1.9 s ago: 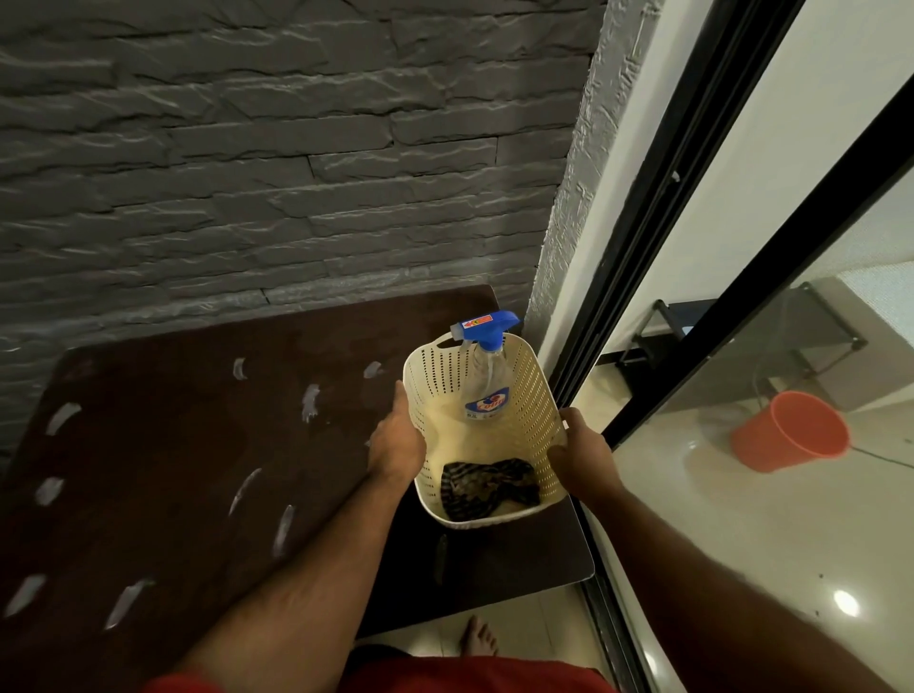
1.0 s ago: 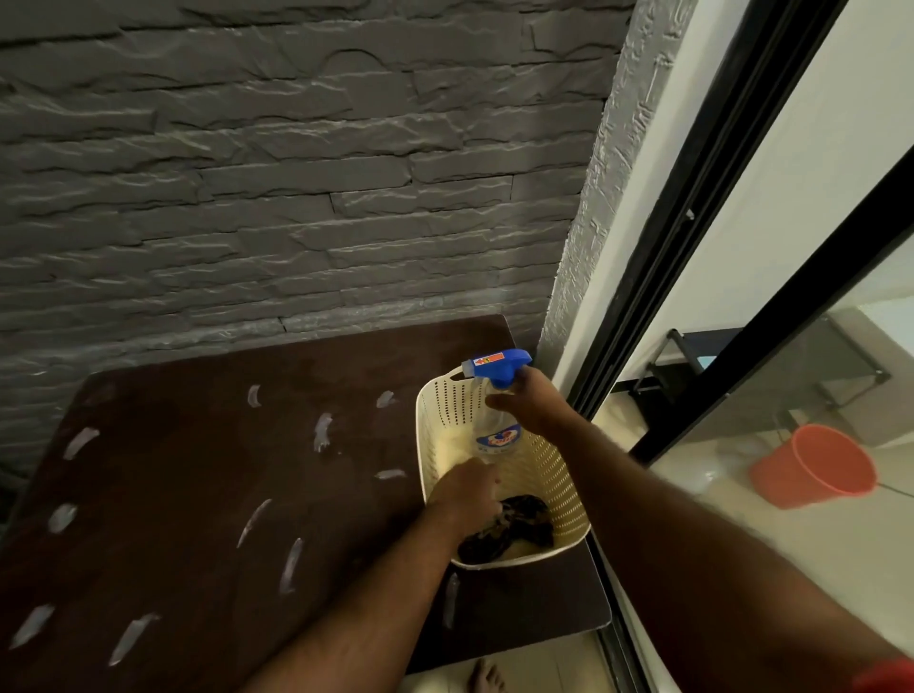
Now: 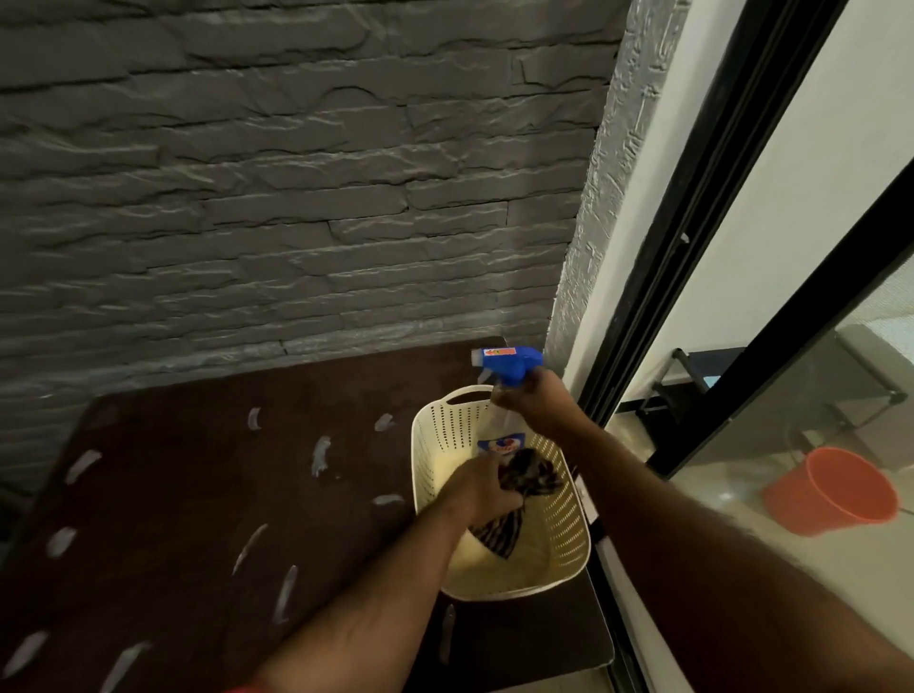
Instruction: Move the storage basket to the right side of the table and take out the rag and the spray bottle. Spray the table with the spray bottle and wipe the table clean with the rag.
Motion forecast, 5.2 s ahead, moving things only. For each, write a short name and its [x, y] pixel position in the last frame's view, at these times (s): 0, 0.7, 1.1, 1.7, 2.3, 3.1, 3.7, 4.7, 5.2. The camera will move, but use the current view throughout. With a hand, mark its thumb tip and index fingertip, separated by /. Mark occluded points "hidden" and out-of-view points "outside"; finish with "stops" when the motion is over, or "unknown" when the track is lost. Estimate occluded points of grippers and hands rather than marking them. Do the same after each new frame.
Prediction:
clear spray bottle with blue nozzle: [504, 414] [375, 392] [165, 506] [58, 553] [53, 521] [60, 466] [78, 469] [109, 467] [101, 475]
checkered rag: [514, 497] [266, 433] outside outside outside outside [29, 392] [108, 412] [104, 413]
left hand: [519, 491]/[510, 466] [273, 406]/[274, 404] outside/[33, 490] outside outside outside [45, 402]/[35, 397] [117, 421]/[131, 408] [108, 421]/[119, 407]
right hand: [494, 394]/[497, 381] [327, 335]/[340, 325] [70, 452]/[111, 439] outside outside [31, 420]/[28, 415] [44, 411]/[61, 411] [87, 423]/[103, 419] [80, 438]/[91, 434]

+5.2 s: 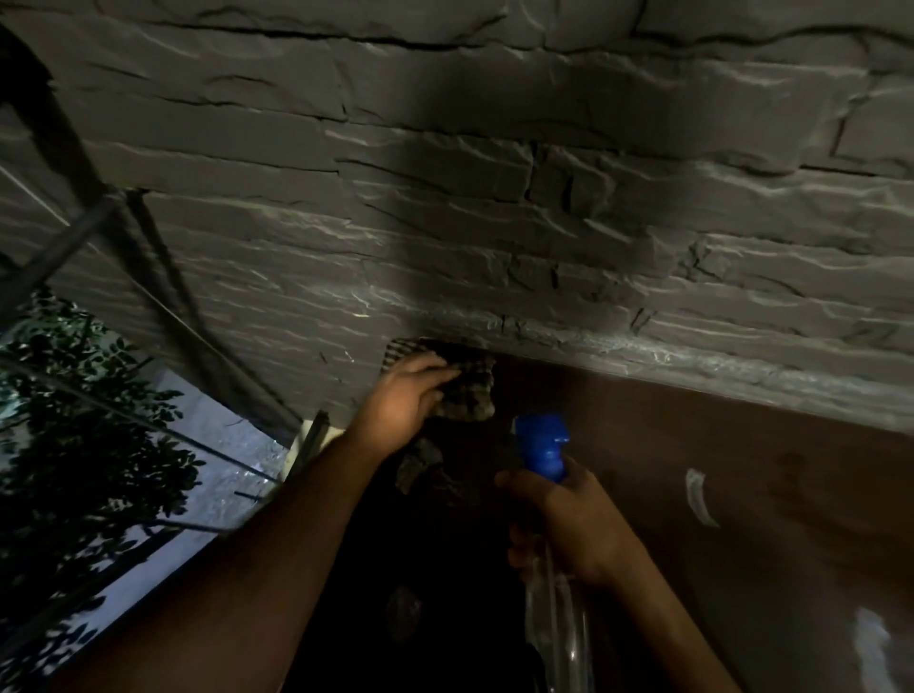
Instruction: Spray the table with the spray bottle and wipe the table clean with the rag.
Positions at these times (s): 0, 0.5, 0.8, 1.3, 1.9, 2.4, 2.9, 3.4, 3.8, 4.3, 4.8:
clear spray bottle with blue nozzle: [554, 600] [547, 639] [534, 656] outside outside outside outside outside outside outside outside
checkered rag: [446, 380] [466, 376] [434, 385] [473, 441] [431, 417] [443, 449] [437, 572] [410, 527] [423, 588] [420, 534] [420, 532]
left hand: [435, 385]/[449, 365] [461, 391]/[476, 370] [417, 395]/[432, 375] [465, 461]/[486, 444] [418, 426]/[443, 402] [439, 480]/[466, 450] [431, 600]/[469, 578] [403, 528]/[429, 498] [418, 591]/[451, 560] [412, 547]/[435, 510] [411, 545]/[434, 508]
right hand: [495, 478]/[509, 472] [485, 514]/[499, 505] [470, 532]/[484, 525] [482, 543]/[494, 544] [434, 651]/[444, 635] [443, 652]/[453, 637] [466, 626]/[468, 615] [436, 683]/[440, 658] outside outside outside

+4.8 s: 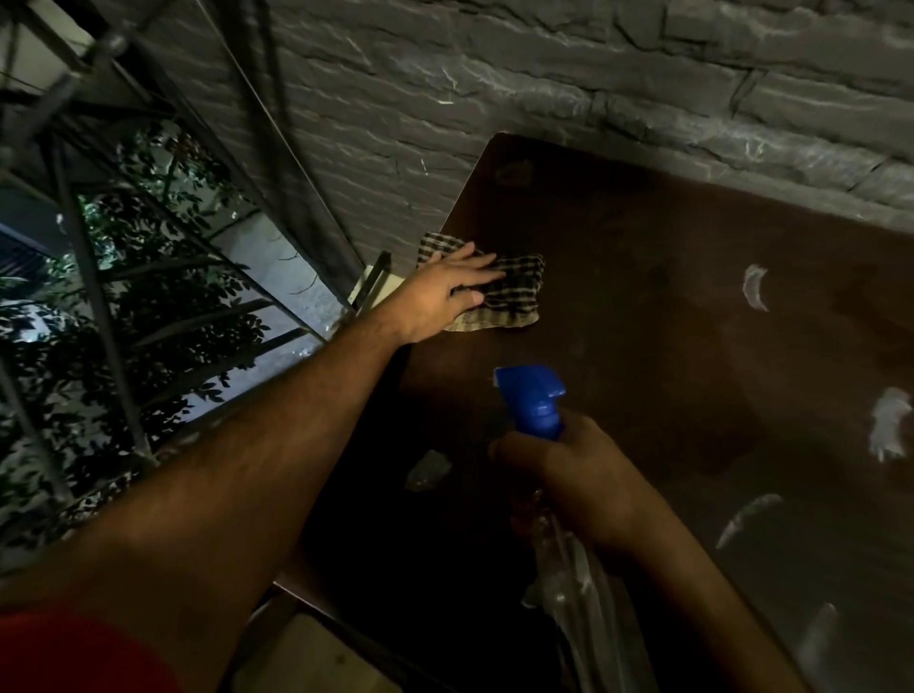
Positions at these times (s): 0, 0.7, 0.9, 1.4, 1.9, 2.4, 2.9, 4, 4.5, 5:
clear spray bottle with blue nozzle: [568, 557] [510, 541] [492, 523] [507, 563] outside outside outside outside outside outside
checkered rag: [486, 284] [452, 345] [426, 382] [453, 322] [467, 406] [451, 373] [423, 474] [387, 535] [383, 574] [376, 568]
left hand: [477, 292]/[500, 266] [464, 379]/[490, 356] [420, 395]/[449, 371] [458, 350]/[483, 326] [465, 428]/[495, 406] [446, 382]/[471, 352] [409, 497]/[445, 470] [401, 554]/[420, 531] [381, 611]/[420, 582] [376, 585]/[409, 548]
right hand: [488, 452]/[489, 441] [455, 410]/[460, 409] [451, 389]/[449, 386] [466, 418]/[467, 422] [492, 539]/[499, 532] [429, 632]/[450, 622] [450, 599]/[448, 588] [381, 633]/[392, 617] [405, 649]/[416, 648] [418, 639]/[424, 645]

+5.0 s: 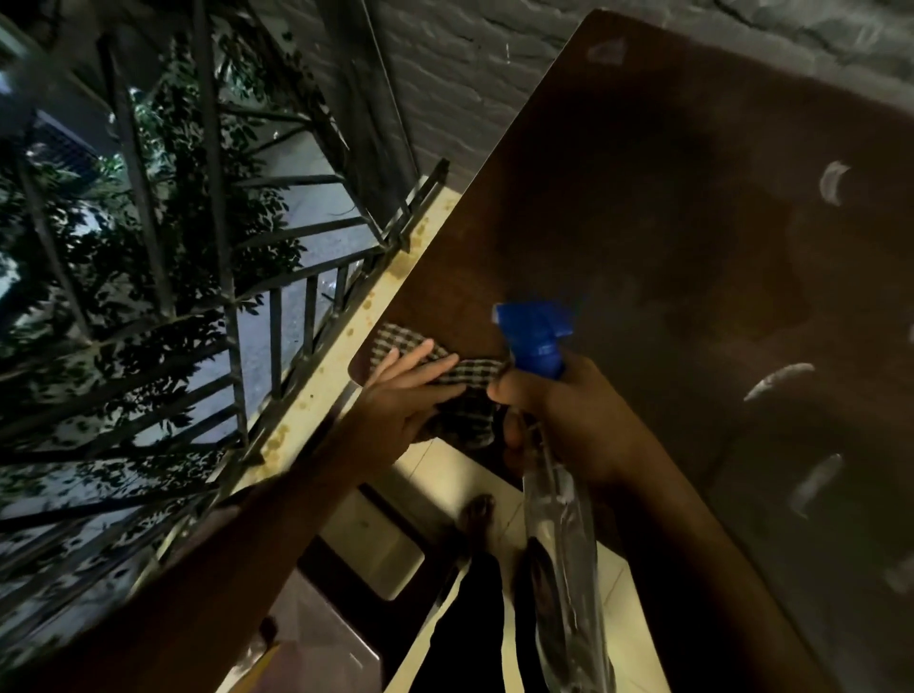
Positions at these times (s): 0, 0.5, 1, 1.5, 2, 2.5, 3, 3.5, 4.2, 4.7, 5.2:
clear spray bottle with blue nozzle: [557, 503] [588, 469] [642, 433] [755, 388] [797, 299] [787, 190] [771, 182] [804, 190] [809, 226] [819, 245] [791, 262]
checkered rag: [443, 380] [493, 329] [535, 243] [609, 235] [618, 167] [656, 47] [662, 37] [704, 54] [705, 98] [744, 70] [762, 114]
left hand: [442, 391]/[471, 371] [486, 342]/[516, 325] [539, 264]/[556, 246] [606, 247]/[623, 229] [624, 175]/[628, 142] [653, 71]/[652, 50] [662, 44]/[663, 34] [710, 52]/[708, 37] [712, 90]/[717, 75] [743, 86]/[746, 71] [728, 146]/[745, 130]
right hand: [500, 383]/[505, 387] [542, 349]/[542, 348] [606, 303]/[608, 313] [709, 272]/[714, 276] [753, 188]/[760, 191] [759, 105]/[754, 117] [762, 93]/[751, 112] [791, 84]/[787, 97] [794, 130]/[789, 138] [819, 137]/[810, 148] [784, 163]/[775, 173]

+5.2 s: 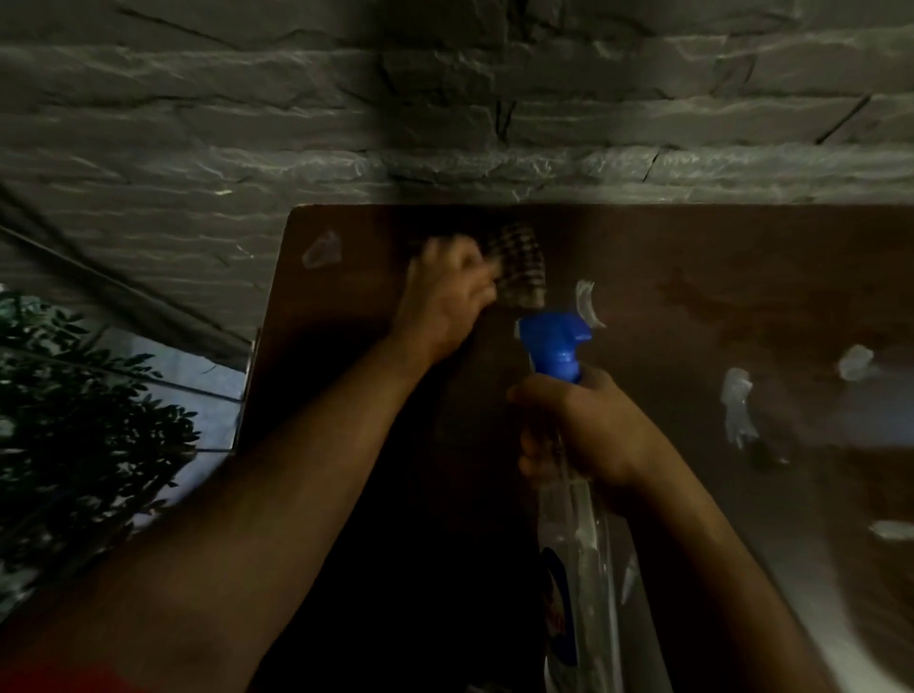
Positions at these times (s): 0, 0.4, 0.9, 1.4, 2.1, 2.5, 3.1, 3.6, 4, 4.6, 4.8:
clear spray bottle with blue nozzle: [571, 512] [572, 534] [561, 651] [628, 664] outside outside outside outside outside outside outside
checkered rag: [493, 266] [506, 284] [456, 258] [437, 305] [439, 447] [465, 513] [482, 459] [493, 516] [429, 528] [493, 676] outside
left hand: [479, 307]/[488, 282] [491, 314]/[501, 289] [456, 276]/[457, 246] [452, 334]/[449, 309] [439, 461]/[442, 428] [457, 529]/[466, 487] [479, 478]/[483, 439] [499, 546]/[502, 502] [436, 555]/[434, 513] outside outside/[422, 655]
right hand: [511, 396]/[514, 388] [510, 419]/[514, 411] [479, 534]/[493, 528] [538, 532]/[543, 517] [593, 660]/[590, 647] outside outside outside outside outside outside

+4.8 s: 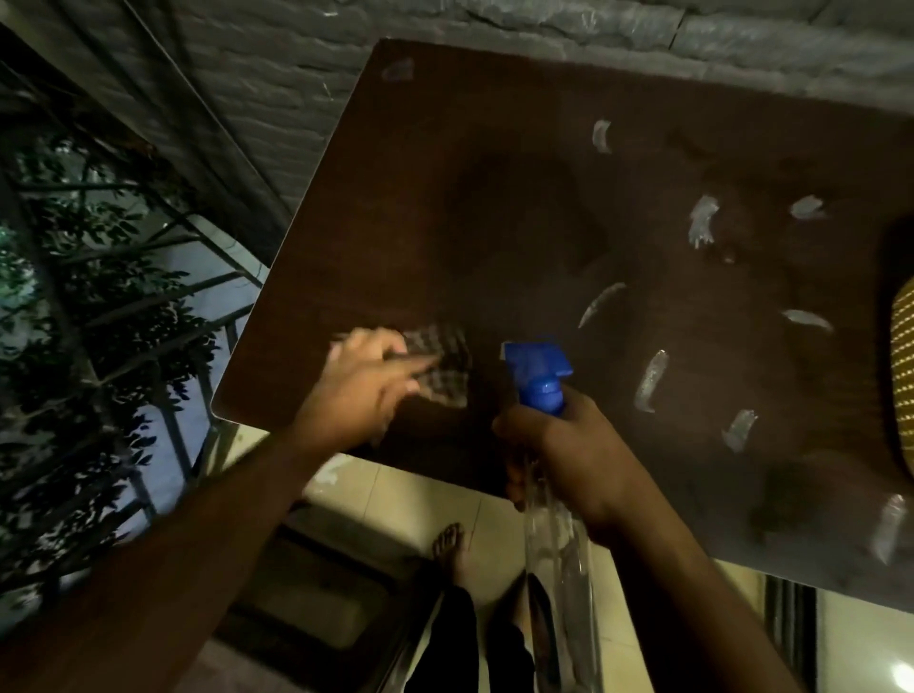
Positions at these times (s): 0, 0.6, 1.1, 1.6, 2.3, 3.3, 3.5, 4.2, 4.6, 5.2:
clear spray bottle with blue nozzle: [554, 526] [577, 551] [602, 548] [662, 498] [627, 292] [667, 163] [664, 206] [681, 203] [666, 203] [672, 225]
checkered rag: [421, 366] [410, 321] [439, 317] [463, 293] [506, 122] [529, 58] [530, 59] [574, 66] [591, 71] [581, 137]
left hand: [411, 357]/[423, 333] [412, 351]/[418, 323] [429, 339]/[431, 313] [466, 306]/[462, 284] [506, 128]/[501, 110] [529, 54]/[517, 48] [533, 58]/[521, 51] [574, 69]/[566, 64] [605, 83]/[601, 72] [577, 128]/[583, 114]
right hand: [497, 423]/[502, 413] [521, 434]/[522, 423] [542, 437]/[545, 427] [606, 396]/[603, 386] [585, 204]/[584, 209] [646, 60]/[654, 69] [633, 112]/[631, 127] [645, 115]/[646, 122] [632, 129]/[635, 135] [641, 145]/[637, 155]

